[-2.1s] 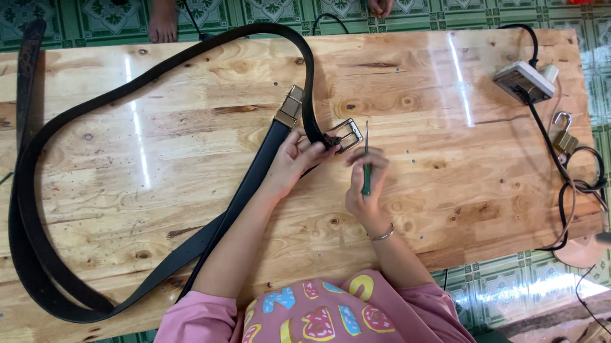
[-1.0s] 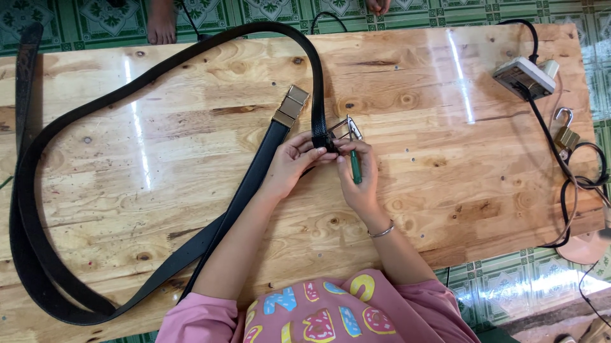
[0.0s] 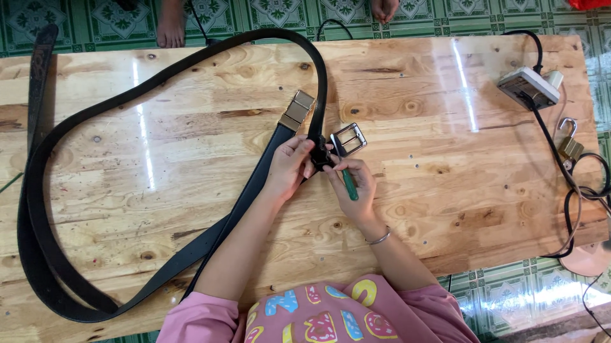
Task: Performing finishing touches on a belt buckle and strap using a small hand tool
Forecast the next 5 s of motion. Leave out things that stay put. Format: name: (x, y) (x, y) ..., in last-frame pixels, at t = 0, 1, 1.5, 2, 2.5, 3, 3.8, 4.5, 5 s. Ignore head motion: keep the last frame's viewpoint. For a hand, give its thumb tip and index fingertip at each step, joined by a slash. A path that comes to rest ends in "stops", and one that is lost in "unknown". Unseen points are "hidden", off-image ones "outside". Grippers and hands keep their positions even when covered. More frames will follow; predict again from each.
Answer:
green-handled screwdriver: (347, 176) (353, 172) (358, 169) stops
black belt with black buckle: (130, 95) (136, 93) (134, 93) (138, 90) (130, 78) (130, 78) (127, 79) (123, 83) (121, 81)
left hand: (312, 141)/(315, 140) (302, 130)/(319, 135) (309, 141)/(309, 137) (312, 137)/(307, 134) (310, 141)/(304, 135) (322, 150)/(306, 132) (324, 148)/(318, 132) (324, 148)/(320, 134) (328, 152)/(326, 137)
right hand: (325, 168)/(337, 170) (336, 161)/(347, 163) (342, 157)/(352, 159) (343, 155)/(354, 157) (342, 157)/(352, 158) (341, 156)/(352, 158) (339, 157)/(350, 159) (338, 159)/(348, 161) (343, 157)/(355, 159)

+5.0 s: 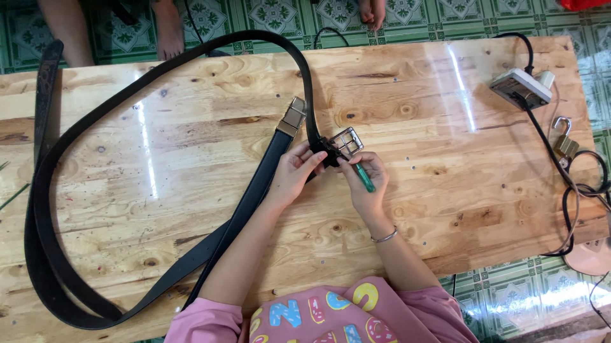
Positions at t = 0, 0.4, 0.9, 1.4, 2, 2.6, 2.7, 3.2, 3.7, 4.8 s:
green-handled screwdriver: (358, 170) (403, 146) (414, 140) (446, 140) (337, 163) (334, 160) (334, 161) (333, 159) (343, 163) (342, 167)
black belt with black buckle: (124, 92) (135, 87) (141, 83) (146, 79) stops
left hand: (325, 155)/(324, 141) (325, 161)/(330, 150) (317, 154)/(298, 125) (305, 148)/(289, 122) (304, 146)/(293, 121) (304, 145)/(284, 119) (304, 145)/(284, 119) (305, 146)/(292, 123) (321, 157)/(322, 144) (322, 151)/(315, 134)
right hand: (340, 160)/(352, 162) (389, 136)/(401, 139) (401, 136)/(410, 134) (440, 143)/(452, 136) (334, 167)/(338, 156) (330, 164)/(331, 152) (331, 164)/(331, 154) (331, 163)/(333, 152) (338, 163)/(335, 156) (334, 159)/(331, 156)

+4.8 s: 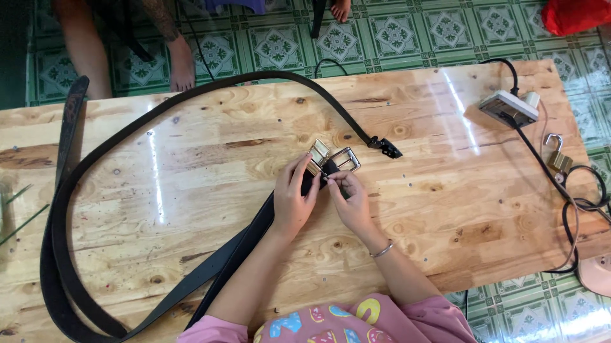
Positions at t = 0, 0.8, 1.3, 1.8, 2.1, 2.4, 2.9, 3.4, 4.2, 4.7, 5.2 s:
green-handled screwdriver: (339, 187) (338, 189) (339, 190) (338, 190) (338, 191) (338, 191) (336, 187) (349, 180) (335, 168) stops
right hand: (331, 179)/(329, 176) (331, 182)/(328, 177) (329, 181)/(328, 175) (331, 182)/(328, 178) (330, 182)/(328, 178) (330, 183)/(327, 179) (328, 184)/(327, 180) (341, 176)/(346, 171) (302, 182)/(334, 136) (308, 168)/(335, 139) (311, 166)/(341, 134)

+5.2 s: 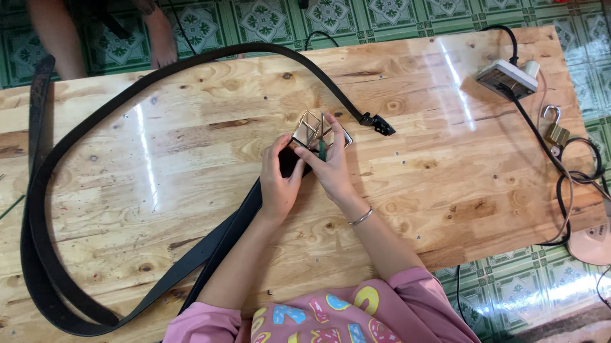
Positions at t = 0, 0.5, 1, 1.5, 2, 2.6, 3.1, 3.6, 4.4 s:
green-handled screwdriver: (322, 147) (323, 149) (323, 150) (339, 174) hidden hidden hidden (410, 180) (351, 142)
black belt with gold buckle: (250, 206) (251, 204) (250, 205) (197, 190) (194, 197) (192, 198) (192, 197) (197, 201) (197, 201)
black belt with silver pin buckle: (185, 265) (185, 265) (185, 265) (185, 265) (185, 265) (185, 265) (185, 265) (185, 265) (212, 226)
left hand: (301, 156)/(286, 136) (302, 155)/(277, 131) (303, 151)/(290, 131) (231, 119)/(221, 107) (218, 127)/(204, 112) (213, 125)/(192, 105) (214, 124)/(194, 104) (293, 163)/(278, 132) (319, 167)/(325, 150)
right hand: (297, 147)/(329, 111) (296, 146)/(336, 110) (307, 148)/(334, 116) (352, 161)/(346, 153) (360, 222)/(389, 224) (369, 147)/(380, 146) (357, 143)/(361, 138) (376, 150)/(371, 139) (346, 140)/(337, 130)

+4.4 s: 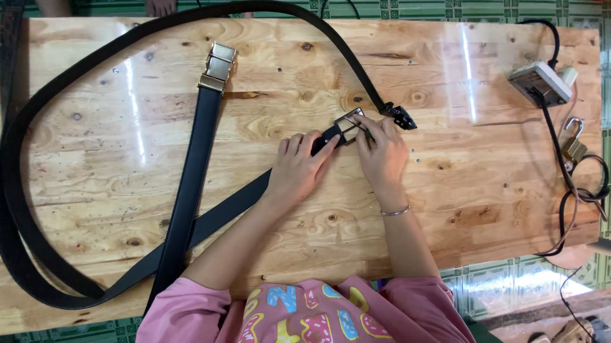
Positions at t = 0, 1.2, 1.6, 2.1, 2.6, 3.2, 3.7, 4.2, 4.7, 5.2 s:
green-handled screwdriver: (367, 133) (357, 141) (356, 146) (358, 148) (358, 141) (387, 126) (361, 149) (383, 135) (360, 147) (362, 145)
black belt with silver pin buckle: (212, 220) (202, 234) (204, 238) (207, 231) (211, 223) (215, 223) (214, 227) (214, 220) stops
left hand: (329, 157)/(338, 139) (335, 154)/(339, 133) (331, 155)/(338, 141) (329, 153)/(336, 139) (335, 150)/(338, 136) (335, 156)/(340, 135) (323, 153)/(309, 164) stops
right hand: (361, 130)/(354, 119) (345, 141)/(342, 131) (344, 140)/(344, 133) (341, 141)/(340, 135) (342, 132)/(343, 126) (383, 131)/(391, 121) (350, 146)/(357, 140) (384, 136)/(377, 131) (362, 149)/(354, 143) (363, 145)/(355, 142)

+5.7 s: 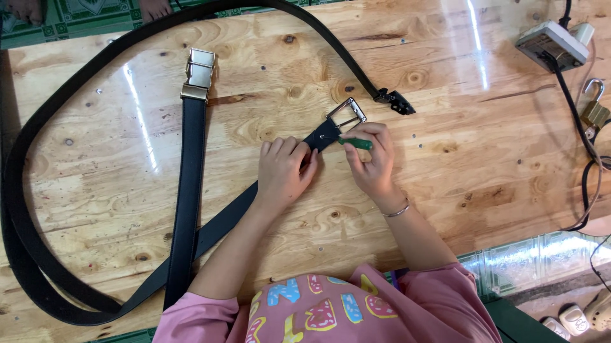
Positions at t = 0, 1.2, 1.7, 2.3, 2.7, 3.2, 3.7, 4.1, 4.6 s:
green-handled screwdriver: (350, 141) (345, 145) (344, 138) (343, 132) (340, 138) (330, 141) (344, 132) (342, 132) (340, 136)
right hand: (346, 142)/(345, 133) (339, 151)/(363, 143) (345, 143)/(354, 131) (336, 124)/(346, 121) (328, 135)/(347, 130) (319, 141)/(326, 141) (341, 129)/(360, 122) (344, 130)/(353, 122) (325, 133)/(345, 126)

